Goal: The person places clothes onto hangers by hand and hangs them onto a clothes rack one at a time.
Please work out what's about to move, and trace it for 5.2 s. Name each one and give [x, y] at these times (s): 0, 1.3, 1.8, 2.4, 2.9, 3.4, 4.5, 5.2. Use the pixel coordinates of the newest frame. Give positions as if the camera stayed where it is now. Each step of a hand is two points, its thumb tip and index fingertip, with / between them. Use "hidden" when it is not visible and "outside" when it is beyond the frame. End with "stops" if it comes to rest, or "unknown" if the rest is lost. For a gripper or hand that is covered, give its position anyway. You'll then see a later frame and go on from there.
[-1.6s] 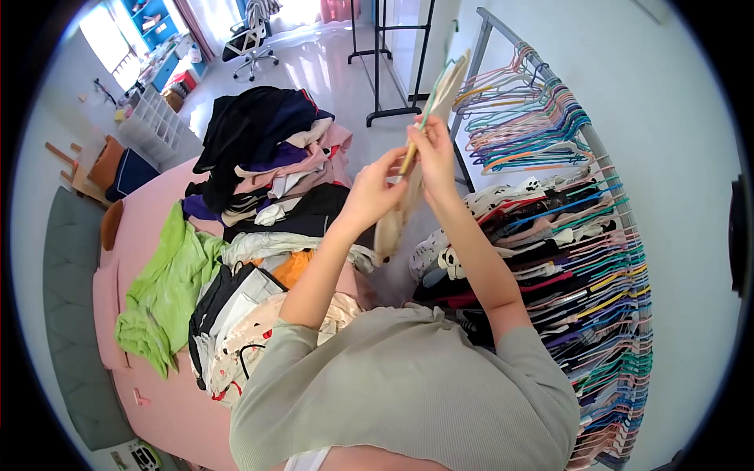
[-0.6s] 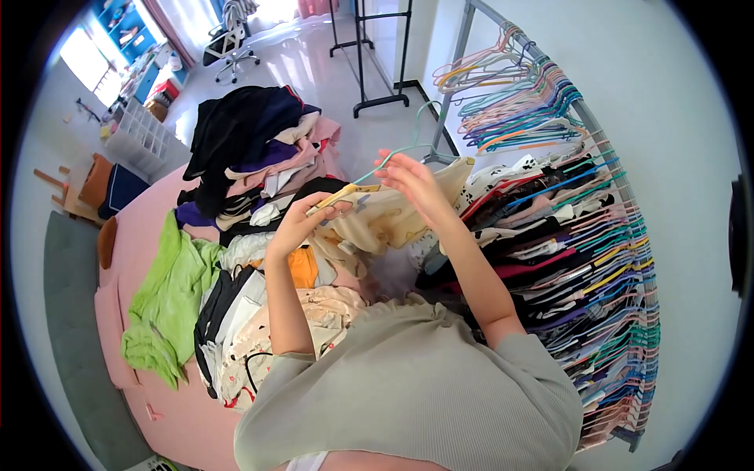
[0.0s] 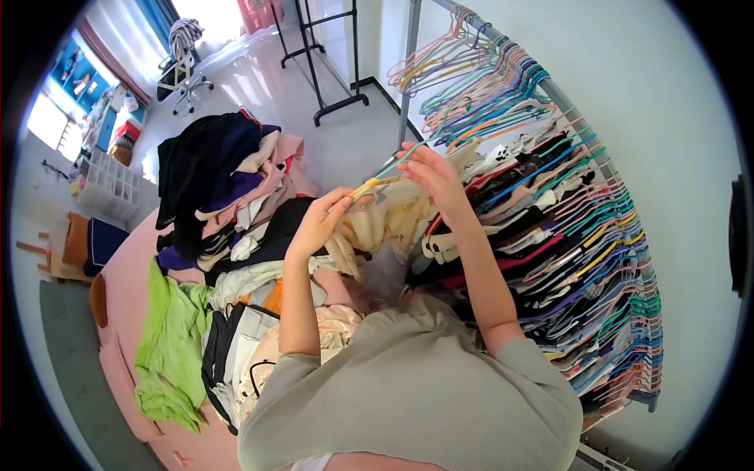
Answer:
cream cartoon-print shirt: [386, 218] [464, 173] [492, 160] [469, 174] stops
mint green hanger: [406, 157] [526, 118] [540, 128] stops
bunch of colorful empty hangers: [477, 92] [477, 92] [477, 92] [477, 92] [465, 74] [453, 61] [448, 68] [448, 68]
white and orange hanger: [497, 124] [497, 124] [497, 124] [497, 124] [477, 97] [456, 82] [473, 100] [344, 167]
left hand: [351, 200]/[361, 199] [477, 154]/[485, 136] [492, 164]/[498, 147] [494, 135]/[499, 120] [476, 111]/[480, 96] [452, 89]/[454, 69] [419, 121]/[417, 115] [359, 244]/[357, 243]
right hand: [413, 164]/[404, 148] [514, 113]/[517, 106] [529, 120]/[542, 122] [505, 95]/[531, 100] [495, 77]/[511, 71] [476, 64]/[500, 63] [465, 93]/[467, 79] [330, 213]/[338, 165]

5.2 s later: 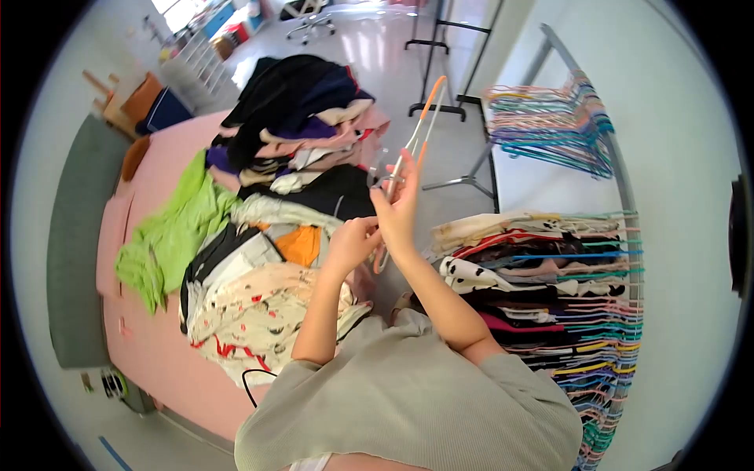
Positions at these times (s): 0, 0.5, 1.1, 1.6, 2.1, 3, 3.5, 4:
white and orange hanger: [409, 159] [267, 273] [249, 317] [229, 319] [204, 331] [218, 352] [211, 355] [187, 302]
cream floral top with red trim: [253, 327] [253, 327] [253, 327] [253, 327] [253, 327] [263, 335] [253, 342] [243, 343]
left hand: [385, 231]/[384, 230] [261, 280]/[241, 262] [238, 336]/[240, 335] [234, 357]/[240, 352] [240, 375]/[240, 374] [245, 380]/[241, 380] [233, 392]/[224, 387] [221, 404]/[211, 396]
right hand: [374, 191]/[403, 154] [269, 265]/[278, 264] [223, 317]/[236, 306] [209, 329]/[213, 319] [203, 350]/[203, 346] [228, 367]/[230, 372] [219, 367]/[221, 371] [175, 324]/[172, 319]

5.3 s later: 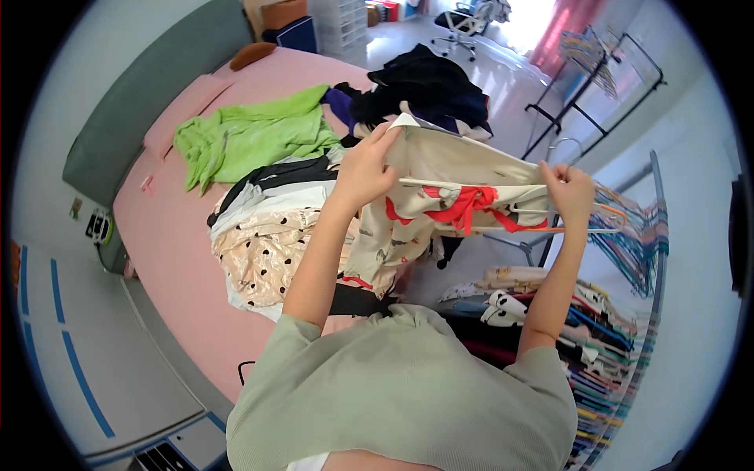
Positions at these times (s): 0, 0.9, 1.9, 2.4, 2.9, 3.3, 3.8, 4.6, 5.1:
white and orange hanger: [554, 212] [535, 228] [507, 195] [497, 185] [461, 171] [462, 160] [467, 171] [468, 163] [478, 172]
cream floral top with red trim: [436, 206] [437, 229] [464, 218] [444, 205] [434, 200] [446, 203] [455, 208] [457, 208] [474, 215]
left hand: [387, 168]/[398, 128] [468, 187]/[488, 168] [495, 180]/[492, 170] [477, 167]/[474, 155] [422, 143]/[421, 138] [422, 145]/[418, 138] [456, 178]/[454, 167] [439, 149]/[441, 145] [443, 153]/[444, 149]
right hand: [547, 164]/[557, 181] [553, 200]/[543, 216] [535, 191]/[533, 188] [457, 215]/[465, 204] [503, 224]/[505, 222] [539, 216]/[542, 209] [522, 185]/[527, 178] [539, 193]/[553, 181] [583, 192]/[577, 190]

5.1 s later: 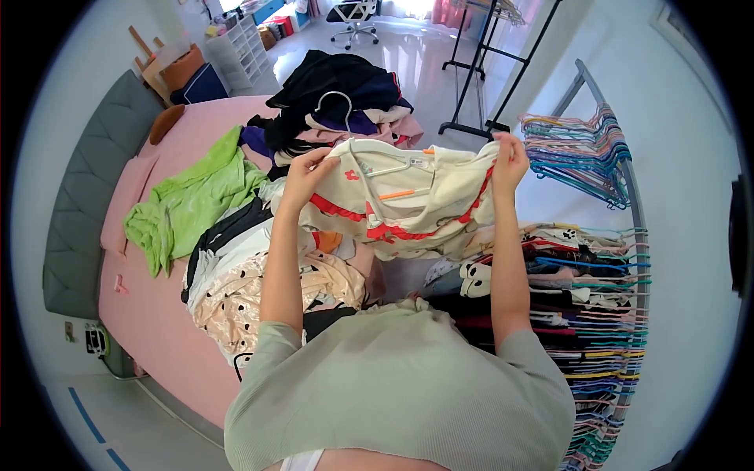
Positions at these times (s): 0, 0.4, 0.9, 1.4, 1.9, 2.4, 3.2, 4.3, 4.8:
white and orange hanger: [379, 165] [388, 155] [441, 141] [472, 123] [505, 120] [492, 114] [495, 121] [525, 121] [526, 119]
cream floral top with red trim: [398, 206] [409, 206] [431, 195] [459, 187] [462, 166] [465, 173] [458, 157] [484, 166] [504, 155]
left hand: [336, 162]/[339, 156] [342, 152]/[348, 150] [378, 132]/[377, 128] [395, 144]/[379, 94] [358, 101]/[361, 94] [440, 108]/[441, 96] [457, 107]/[448, 105] [462, 93]/[463, 89] [483, 95]/[484, 73]
right hand: [503, 136]/[497, 136] [491, 134]/[486, 127] [489, 154]/[493, 146] [528, 144]/[534, 141] [562, 149]/[569, 144] [544, 139]/[552, 136] [547, 132]/[552, 125] [569, 150]/[572, 150] [553, 144]/[543, 136]

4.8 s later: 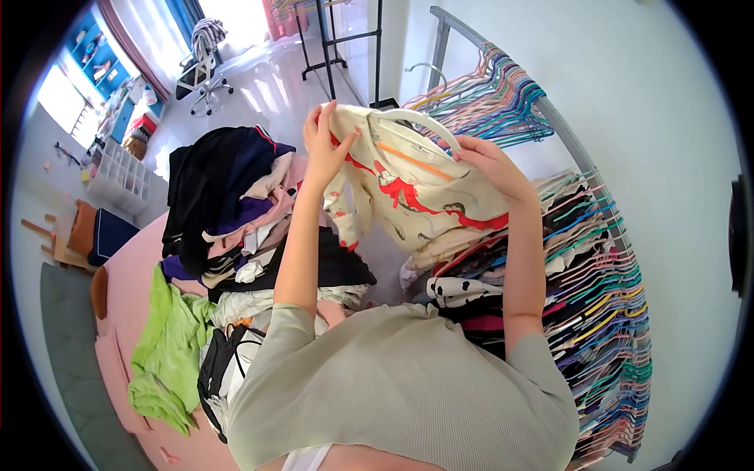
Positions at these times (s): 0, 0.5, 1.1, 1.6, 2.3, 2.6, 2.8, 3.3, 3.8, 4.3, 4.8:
white and orange hanger: [410, 137] [358, 175] [344, 200] [417, 184] [519, 155] [532, 160] [542, 178] [556, 180] [562, 172] stops
cream floral top with red trim: [406, 194] [362, 223] [330, 252] [385, 233] [489, 189] [507, 184] [518, 194] [523, 199] [493, 193] stops
left hand: [348, 131]/[335, 106] [367, 213]/[354, 179] [301, 246]/[303, 236] [367, 213]/[375, 199] [482, 166]/[488, 155] [504, 168]/[513, 157] [509, 198]/[516, 185] [511, 219]/[522, 205] [470, 191]/[477, 184] [471, 160]/[478, 147] [483, 144]/[490, 133]
right hand: [456, 153]/[440, 148] [354, 162]/[349, 161] [340, 209]/[330, 210] [420, 181]/[408, 181] [535, 149]/[524, 141] [553, 154]/[544, 145] [554, 172]/[550, 166] [532, 183]/[554, 181] [524, 142]/[522, 137] [513, 126]/[509, 127] [520, 131]/[510, 128]

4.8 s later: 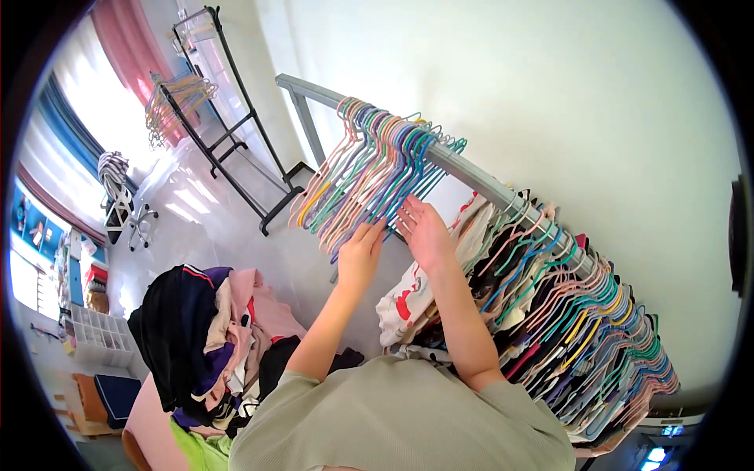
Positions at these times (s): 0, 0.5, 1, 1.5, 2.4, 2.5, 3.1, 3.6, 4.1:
blue hanger: [404, 198] [389, 225] [328, 323] [281, 432] outside outside outside outside outside
left hand: [383, 236]/[384, 221] [356, 261]/[357, 251] [301, 356]/[285, 330] [260, 453]/[238, 445] outside outside outside outside outside
right hand: [417, 201]/[407, 195] [404, 218]/[409, 203] [318, 339]/[332, 291] [277, 466]/[255, 441] outside outside outside outside outside

